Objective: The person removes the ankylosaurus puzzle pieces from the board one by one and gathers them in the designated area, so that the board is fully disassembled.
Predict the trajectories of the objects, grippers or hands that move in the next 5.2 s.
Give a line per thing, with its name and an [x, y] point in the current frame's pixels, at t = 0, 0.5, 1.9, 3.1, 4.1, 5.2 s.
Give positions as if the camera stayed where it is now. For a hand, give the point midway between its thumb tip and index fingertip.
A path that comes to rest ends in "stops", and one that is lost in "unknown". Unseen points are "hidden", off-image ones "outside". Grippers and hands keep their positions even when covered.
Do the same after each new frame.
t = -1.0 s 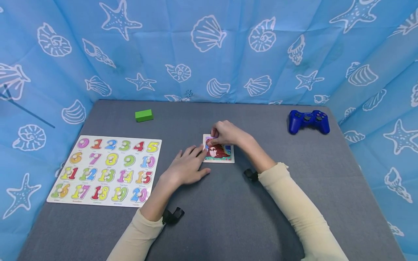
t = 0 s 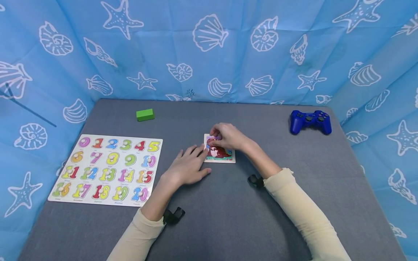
lilac puzzle corner piece with red patch: [211, 140] [211, 140] [222, 137] [250, 136] hidden [249, 135]
right hand: [214, 140] [215, 141] [226, 136] [253, 135] [243, 135] [218, 141]

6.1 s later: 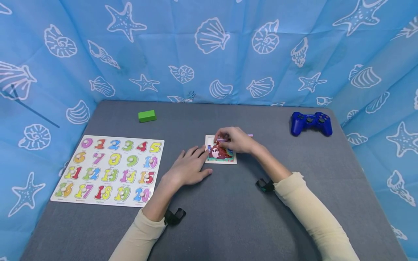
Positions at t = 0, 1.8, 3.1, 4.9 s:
lilac puzzle edge piece with dinosaur spikes: [222, 141] [260, 137] stops
right hand: [221, 143] [261, 136] [254, 138] [230, 145]

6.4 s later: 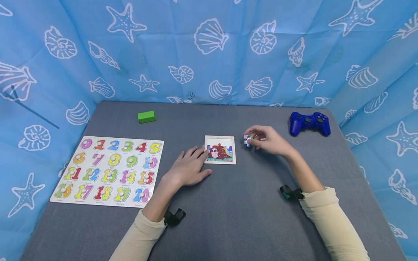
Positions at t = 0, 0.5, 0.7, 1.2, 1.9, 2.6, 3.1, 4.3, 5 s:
puzzle corner piece with white and green scenery: [248, 140] [262, 139] [266, 138] [270, 138] [269, 138] [269, 139] hidden [271, 139] [271, 139]
right hand: [250, 139] [265, 137] [269, 136] [274, 137] [275, 137] [270, 138] [258, 139] [218, 146] [215, 149]

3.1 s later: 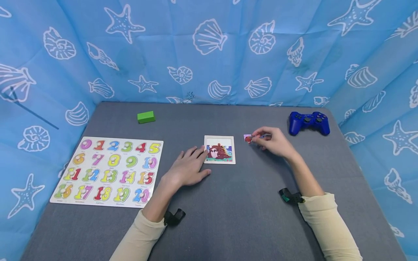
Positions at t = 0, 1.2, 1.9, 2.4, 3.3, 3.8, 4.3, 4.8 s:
blue puzzle edge piece with dinosaur face: [211, 149] [211, 149] [210, 149] [211, 149] [219, 148] [238, 148] [250, 147] [249, 147]
right hand: [257, 139] [217, 146] [214, 149] [214, 148] [223, 146] [241, 147] [253, 146] [252, 146]

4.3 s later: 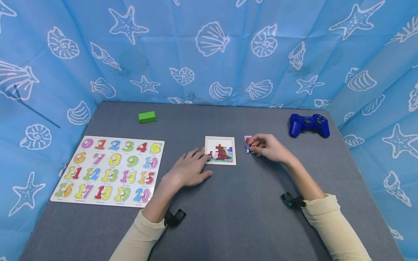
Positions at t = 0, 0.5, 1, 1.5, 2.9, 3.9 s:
right hand: [254, 147] [253, 148] [254, 148] [254, 148] [244, 139] [223, 150]

